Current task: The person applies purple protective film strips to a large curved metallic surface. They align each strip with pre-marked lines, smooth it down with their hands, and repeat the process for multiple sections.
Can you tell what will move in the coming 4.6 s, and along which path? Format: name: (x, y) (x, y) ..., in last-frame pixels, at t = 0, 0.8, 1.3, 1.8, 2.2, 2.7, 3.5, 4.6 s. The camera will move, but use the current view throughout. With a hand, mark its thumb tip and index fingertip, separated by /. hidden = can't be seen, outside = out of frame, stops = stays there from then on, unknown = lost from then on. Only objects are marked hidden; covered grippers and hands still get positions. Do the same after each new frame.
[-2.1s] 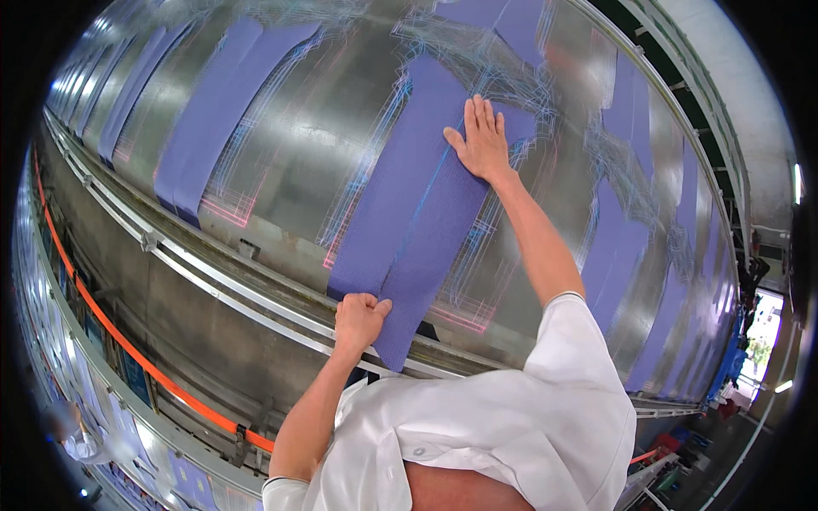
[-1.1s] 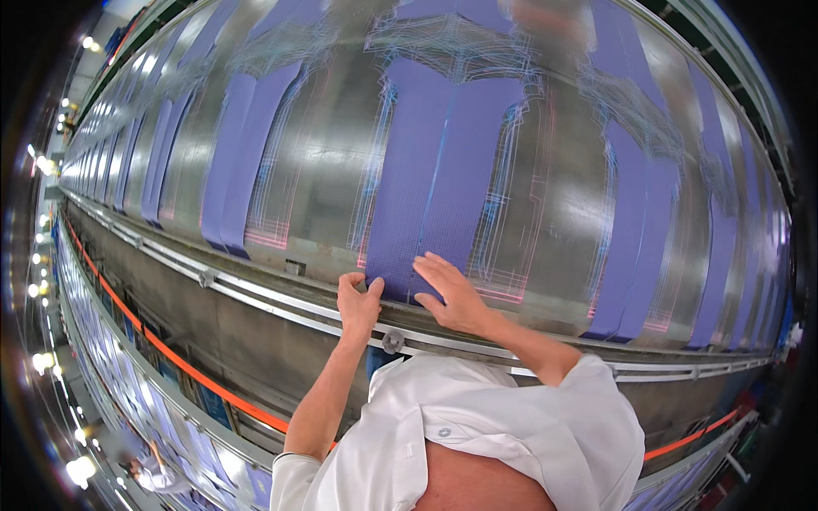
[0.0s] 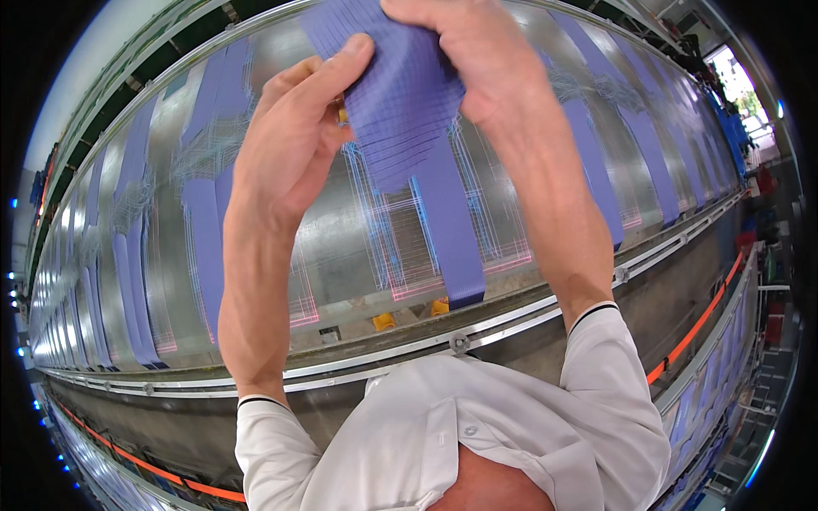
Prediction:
purple ribbed strip: (399, 96) (404, 215) (390, 203) (392, 213) (390, 211) (388, 212) (390, 215) (387, 219)
left hand: (345, 34)/(380, 69) (381, 150)/(393, 161) (352, 108)/(349, 107) (365, 131)/(359, 133) stops
right hand: (392, 18)/(398, 23) (428, 326)/(430, 320) (436, 301)/(432, 301) (431, 299)/(440, 317) (430, 301)/(439, 318) (429, 303)/(436, 320) (429, 301)/(435, 319) (436, 306)/(437, 321)

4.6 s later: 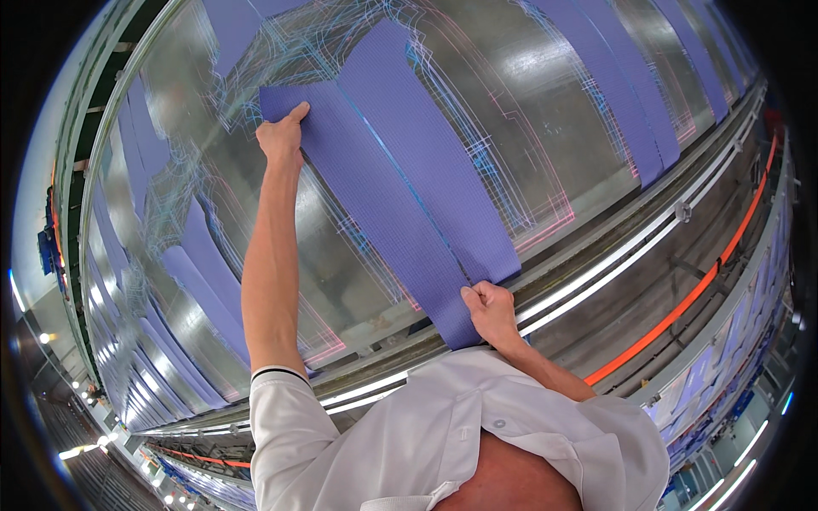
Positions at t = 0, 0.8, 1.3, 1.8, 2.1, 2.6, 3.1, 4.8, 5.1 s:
left hand: (303, 105)/(293, 108) (304, 105)/(293, 110) (308, 104)/(295, 115) (309, 106)/(302, 120) (313, 104)/(301, 118) (270, 122)/(248, 125) (356, 141)/(334, 109) (464, 296)/(441, 257) (474, 327)/(454, 294)
right hand: (464, 289)/(470, 303) (465, 286)/(472, 302) (465, 287)/(481, 301) (459, 283)/(475, 276) (370, 225)/(369, 171) (351, 119)/(339, 85) (419, 233)/(390, 203) (477, 293)/(452, 255) (486, 294)/(458, 262)

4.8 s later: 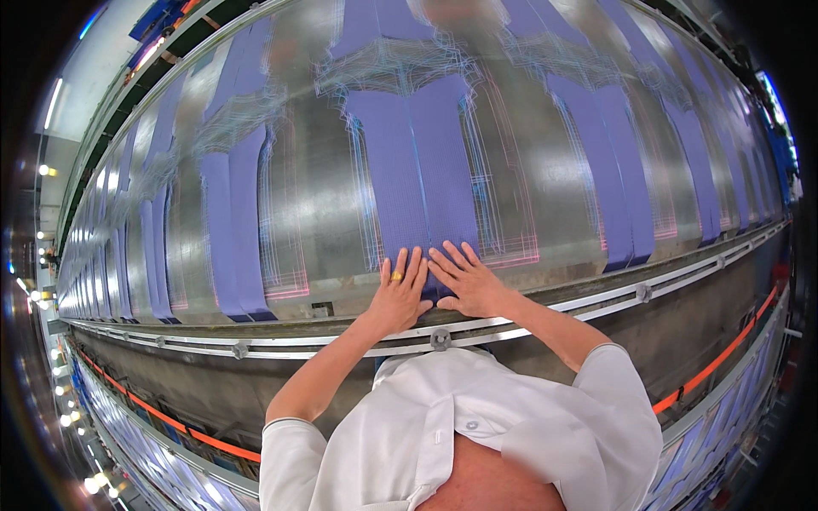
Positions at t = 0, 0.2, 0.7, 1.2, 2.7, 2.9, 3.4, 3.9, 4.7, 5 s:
left hand: (427, 306)/(422, 262) (425, 332)/(420, 299) (431, 319)/(422, 304) (423, 320)/(415, 295) (271, 299)/(243, 284) (275, 306)/(248, 289) (268, 314)/(250, 297) (271, 315)/(250, 297) (278, 307)/(261, 289) (274, 307)/(254, 293)
right hand: (439, 305)/(432, 263) (446, 310)/(434, 271) (447, 317)/(434, 275) (387, 184)/(379, 151) (257, 276)/(245, 254) (252, 255)/(241, 233) (231, 155)/(231, 132) (250, 252)/(244, 220) (250, 169)/(244, 146) (226, 160)/(224, 141)

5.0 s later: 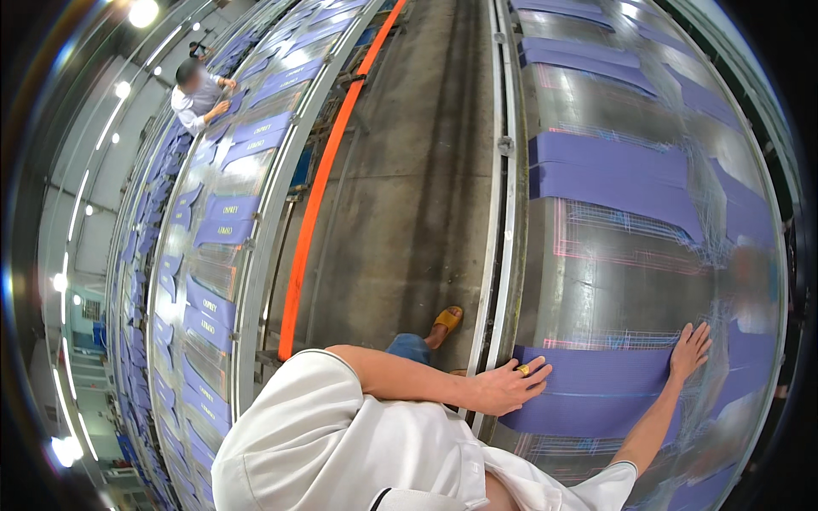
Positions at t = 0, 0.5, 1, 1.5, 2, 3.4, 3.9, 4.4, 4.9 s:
left hand: (516, 403)/(542, 382) (533, 401)/(549, 381) (517, 394)/(529, 379) (471, 273)/(485, 261) (513, 164)/(524, 153) (529, 150)/(544, 134) (526, 147)/(541, 133) (524, 146)/(538, 132) (534, 149)/(546, 134)
right hand: (687, 329)/(704, 327) (567, 368)/(600, 359) (644, 341)/(669, 350) (561, 370)/(592, 382) (560, 188)/(583, 176) (629, 199)/(654, 203) (671, 212)/(693, 228) (664, 152)/(685, 160) (548, 156)/(582, 151)

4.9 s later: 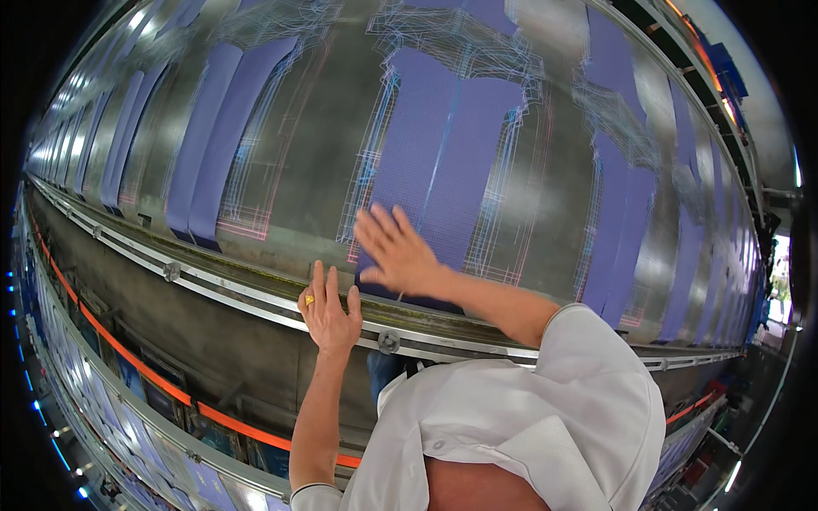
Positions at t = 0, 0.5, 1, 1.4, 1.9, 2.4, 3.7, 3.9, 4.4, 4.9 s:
left hand: (352, 289)/(331, 268) (349, 296)/(329, 273) (358, 289)/(335, 266) (338, 320)/(312, 289) (180, 258)/(157, 242) (168, 236)/(151, 221) stops
right hand: (364, 273)/(359, 220) (421, 146)/(428, 106) (433, 134)/(455, 103) (434, 248)/(448, 212) (231, 228)/(223, 192) (249, 69)/(270, 42) (190, 193)/(200, 152) (207, 176)/(225, 134) (274, 70)/(314, 45) (195, 249)/(197, 206)

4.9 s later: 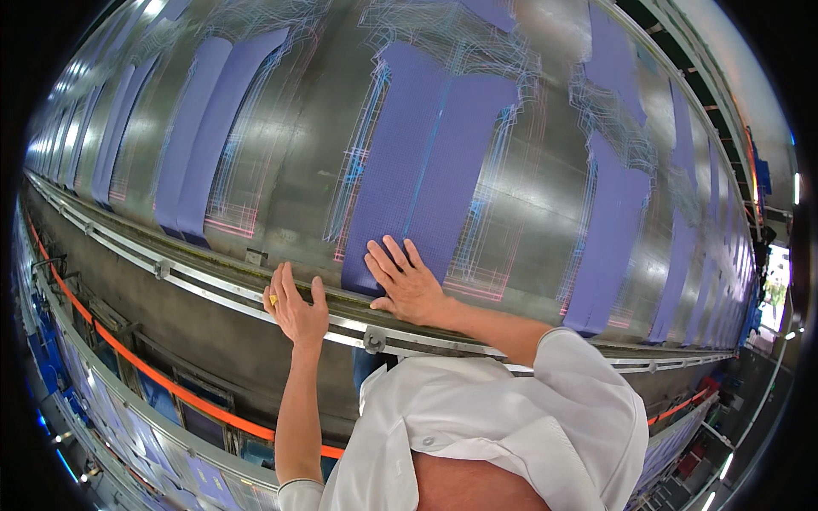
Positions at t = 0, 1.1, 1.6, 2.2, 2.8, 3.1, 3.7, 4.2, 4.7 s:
left hand: (314, 281)/(285, 263) (316, 288)/(282, 269) (221, 331)/(196, 319) (154, 232)/(137, 217) (158, 232)/(143, 217) stops
right hand: (371, 303)/(370, 251) (335, 262)/(331, 219) (207, 198)/(219, 159) (223, 83)/(250, 53) (238, 67)/(268, 40) (206, 168)/(228, 130) (269, 40)/(305, 16) (222, 104)/(245, 71) (181, 179)/(187, 140)

